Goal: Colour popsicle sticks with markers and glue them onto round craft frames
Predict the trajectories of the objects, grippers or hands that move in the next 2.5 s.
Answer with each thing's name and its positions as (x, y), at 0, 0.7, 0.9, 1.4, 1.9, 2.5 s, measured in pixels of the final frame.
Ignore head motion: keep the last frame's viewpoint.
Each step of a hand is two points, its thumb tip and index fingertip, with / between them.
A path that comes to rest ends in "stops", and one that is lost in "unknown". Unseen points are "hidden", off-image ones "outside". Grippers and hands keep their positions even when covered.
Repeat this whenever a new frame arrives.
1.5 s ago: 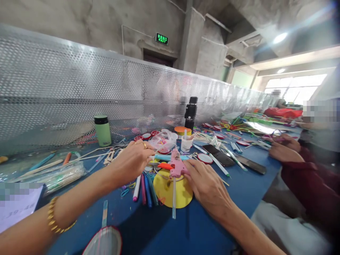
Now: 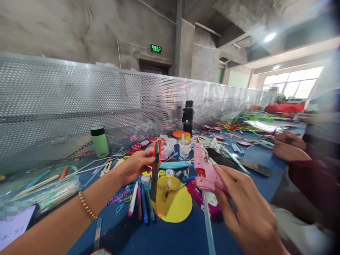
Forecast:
pink hot glue gun: (206, 172) (192, 173) (190, 172) (191, 173) (178, 181) (169, 190)
orange utility knife: (156, 164) (152, 166) (153, 167) (156, 173) (157, 176) (149, 178)
left hand: (159, 159)/(161, 158) (145, 161)/(146, 160) (148, 164)/(149, 162) (153, 165)/(149, 166) (147, 168)/(146, 158) (129, 197)/(136, 186)
right hand: (215, 188)/(212, 166) (204, 187)/(199, 170) (201, 186)/(197, 170) (202, 186)/(198, 169) (189, 192)/(184, 179) (178, 195)/(176, 193)

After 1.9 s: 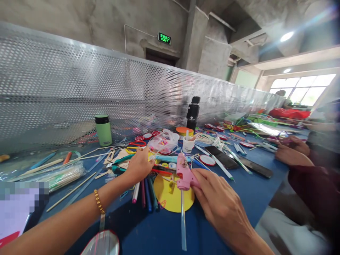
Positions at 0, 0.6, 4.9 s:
pink hot glue gun: (185, 175) (174, 182) (177, 189)
left hand: (152, 160)/(151, 151) (136, 185)/(142, 176) unknown
right hand: (196, 186)/(191, 173) (183, 188)/(180, 186) unknown

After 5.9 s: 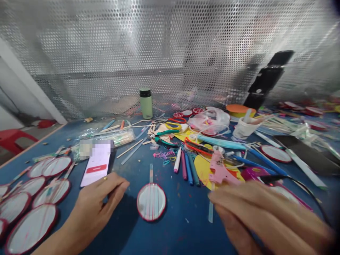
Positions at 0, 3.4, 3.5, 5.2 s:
green-handled cutting pliers: (166, 137) (169, 125) (171, 121) hidden
left hand: (126, 184)/(128, 190) (159, 126)/(163, 128) (160, 123)/(165, 126) (132, 148)/(128, 148)

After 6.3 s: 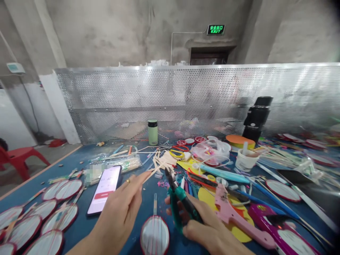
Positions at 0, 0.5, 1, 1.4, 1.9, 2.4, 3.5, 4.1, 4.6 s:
green-handled cutting pliers: (178, 198) (178, 203) (176, 201) (176, 199) (177, 201) (171, 215) (172, 217) (171, 203) (163, 188)
long thin wooden stick: (150, 175) (152, 180) (159, 183) (159, 183) (159, 184) (156, 192) (151, 194) (153, 187) (148, 183)
left hand: (141, 190)/(152, 173) (141, 194)/(154, 177) (144, 198)/(158, 184) (146, 199)/(159, 185) (145, 198)/(158, 186) (156, 198)/(149, 215) (154, 197)/(151, 216) (155, 188)/(151, 204) (151, 180)/(150, 188)
right hand: (186, 232)/(170, 202) (185, 231)/(175, 194) (187, 241)/(171, 216) (191, 233)/(171, 205) (189, 234)/(170, 199) (179, 240)/(166, 190) (182, 237)/(165, 202) (171, 218)/(165, 199) (163, 201)/(165, 204)

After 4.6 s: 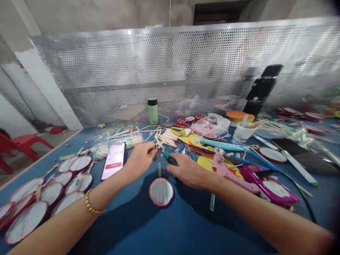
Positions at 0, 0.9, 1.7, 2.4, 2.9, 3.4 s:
green-handled cutting pliers: (168, 157) (165, 158) (164, 159) (165, 144) (165, 141) (168, 142)
long thin wooden stick: (156, 149) (133, 171) (130, 173) stops
left hand: (156, 151)/(156, 157) (162, 149)/(160, 151) (160, 146)/(161, 150) (155, 147)/(155, 148) (154, 151)/(152, 148) (154, 150)/(154, 148)
right hand: (168, 166)/(170, 169) (166, 170)/(169, 170) (166, 170)/(170, 172) (163, 150)/(170, 147) (167, 143)/(169, 137) (164, 147)/(170, 140)

